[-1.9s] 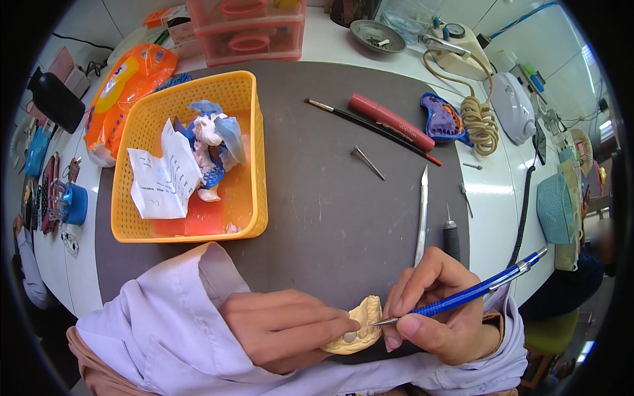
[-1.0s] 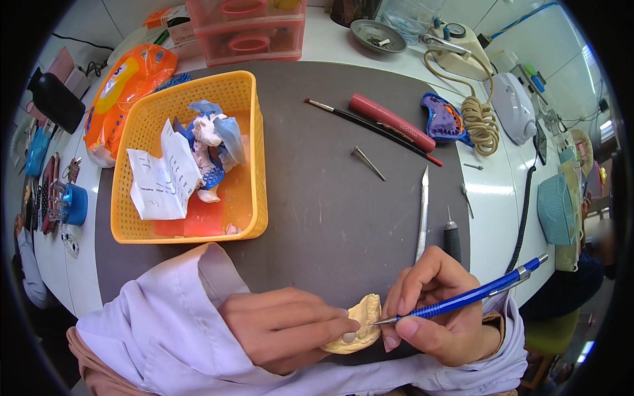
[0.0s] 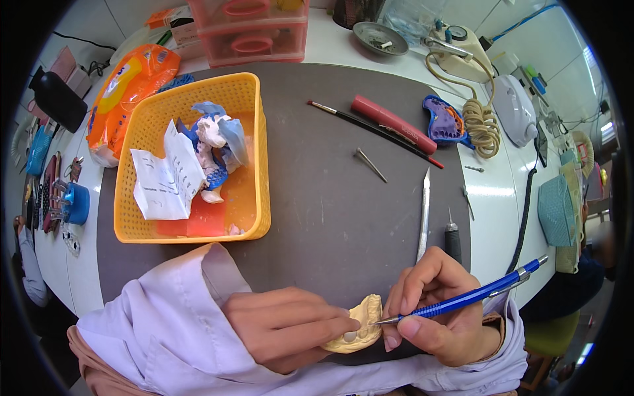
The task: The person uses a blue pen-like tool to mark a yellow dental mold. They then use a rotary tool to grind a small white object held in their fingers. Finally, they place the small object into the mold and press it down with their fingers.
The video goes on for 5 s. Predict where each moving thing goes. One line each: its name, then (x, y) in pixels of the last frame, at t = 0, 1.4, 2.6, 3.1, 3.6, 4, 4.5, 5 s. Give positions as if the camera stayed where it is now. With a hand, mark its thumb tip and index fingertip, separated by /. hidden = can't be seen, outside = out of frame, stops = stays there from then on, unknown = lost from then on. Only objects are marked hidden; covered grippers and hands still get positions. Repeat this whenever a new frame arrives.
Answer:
blue mechanical pencil: (468, 298) (468, 293) (474, 295) (435, 277) (400, 274) stops
yellow dental mold: (363, 331) (363, 328) (359, 318) (347, 312) (340, 294) (337, 314) stops
small white dental crown: (350, 336) (355, 329) (348, 321) (344, 315) hidden hidden hidden hidden
left hand: (325, 344)/(350, 322) (326, 343)/(352, 317) (321, 332)/(351, 311) (319, 329)/(346, 300) (307, 307)/(339, 284) outside outside unknown
right hand: (402, 328)/(408, 301) (441, 279)/(407, 273) (433, 291)/(441, 263) (434, 263)/(426, 247) (417, 269)/(400, 256) outside/(551, 375) unknown

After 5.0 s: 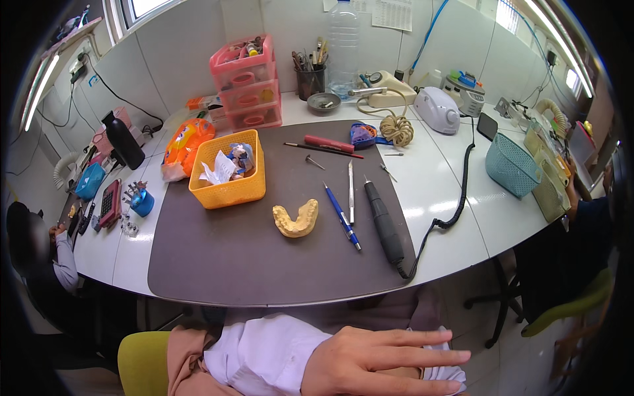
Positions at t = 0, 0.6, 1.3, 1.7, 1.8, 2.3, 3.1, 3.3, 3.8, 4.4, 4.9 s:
yellow dental mold: (296, 224) (296, 224) (296, 224) (296, 224) (296, 224) (313, 210) (308, 223) (308, 218) (309, 216) (306, 222) (306, 222)
black rotary handpiece: (383, 223) (383, 223) (383, 223) (383, 223) (383, 223) (383, 223) (406, 170) (385, 156) (377, 175) (356, 222) (362, 223)
left hand: outside/(443, 386) outside/(440, 385) (373, 387)/(411, 367) (363, 375)/(404, 358) (354, 361)/(396, 342) (300, 245)/(299, 221) (293, 245)/(295, 233) (292, 238)/(294, 230) (296, 233)/(301, 222) (311, 231)/(312, 223) (316, 242)/(321, 230)
right hand: outside/(421, 337) (368, 395)/(350, 373) (355, 363)/(333, 342) (365, 355)/(339, 333) (389, 343)/(360, 322) (387, 188)/(380, 177) (404, 145)/(394, 151) (386, 135)/(366, 126) (356, 220)/(365, 178) (340, 243)/(336, 227) (342, 243)/(340, 233)

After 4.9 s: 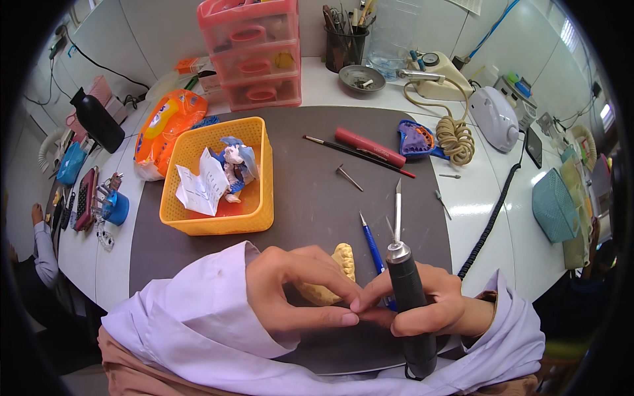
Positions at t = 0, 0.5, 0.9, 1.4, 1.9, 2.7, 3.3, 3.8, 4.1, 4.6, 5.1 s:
black rotary handpiece: (411, 305) (421, 310) (533, 297) outside outside outside outside outside outside outside outside
small white dental crown: (351, 304) (356, 307) (326, 334) outside outside (358, 377) (361, 373) (348, 379) (342, 384) (323, 377) (323, 378)
left hand: (345, 325)/(354, 309) (342, 325)/(354, 305) (311, 341)/(312, 321) outside outside (353, 383)/(363, 371) (354, 381)/(355, 363) (341, 385)/(348, 371) (332, 387)/(340, 376) (315, 381)/(319, 368) (317, 382)/(319, 367)
right hand: (378, 325)/(385, 335) (378, 345)/(379, 324) (535, 316)/(537, 268) outside/(511, 389) outside outside/(422, 378) outside/(403, 380) outside/(418, 373) outside/(403, 390) outside/(361, 393) outside/(357, 394)

